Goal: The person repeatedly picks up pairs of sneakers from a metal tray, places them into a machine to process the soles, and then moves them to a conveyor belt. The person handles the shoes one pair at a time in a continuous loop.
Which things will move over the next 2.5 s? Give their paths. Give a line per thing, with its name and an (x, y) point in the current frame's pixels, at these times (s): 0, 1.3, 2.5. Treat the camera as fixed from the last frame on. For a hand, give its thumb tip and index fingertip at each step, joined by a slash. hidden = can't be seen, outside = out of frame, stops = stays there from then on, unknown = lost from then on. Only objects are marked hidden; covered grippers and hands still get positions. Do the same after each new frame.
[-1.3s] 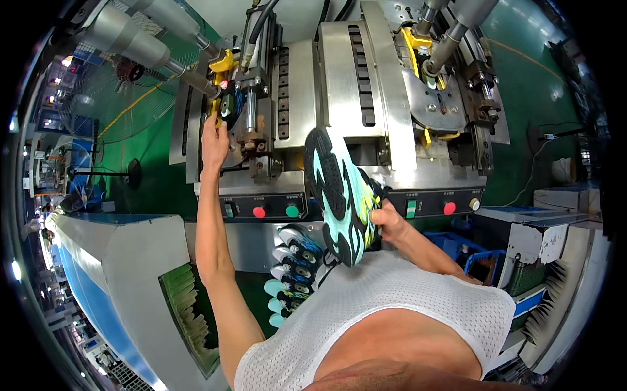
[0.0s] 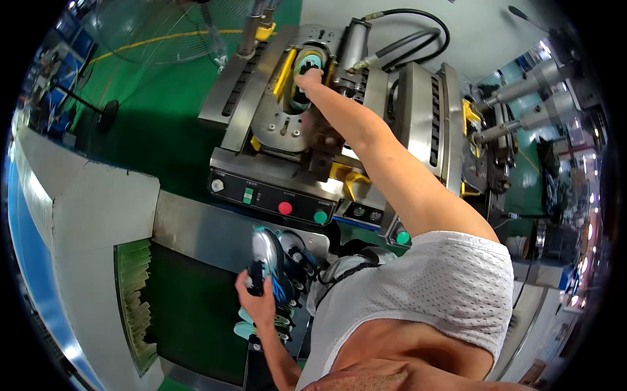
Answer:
mint green sneaker with black sole: (310, 72) (282, 130) hidden
grey and blue sneaker: (268, 262) (259, 350) (251, 340)
mint green sneaker: (264, 302) (264, 302) (274, 322)
left hand: (267, 278)/(246, 271) (275, 350)/(259, 351) (252, 347)/(237, 340)
right hand: (295, 78)/(312, 74) (299, 245)/(280, 226) (297, 346)/(293, 326)

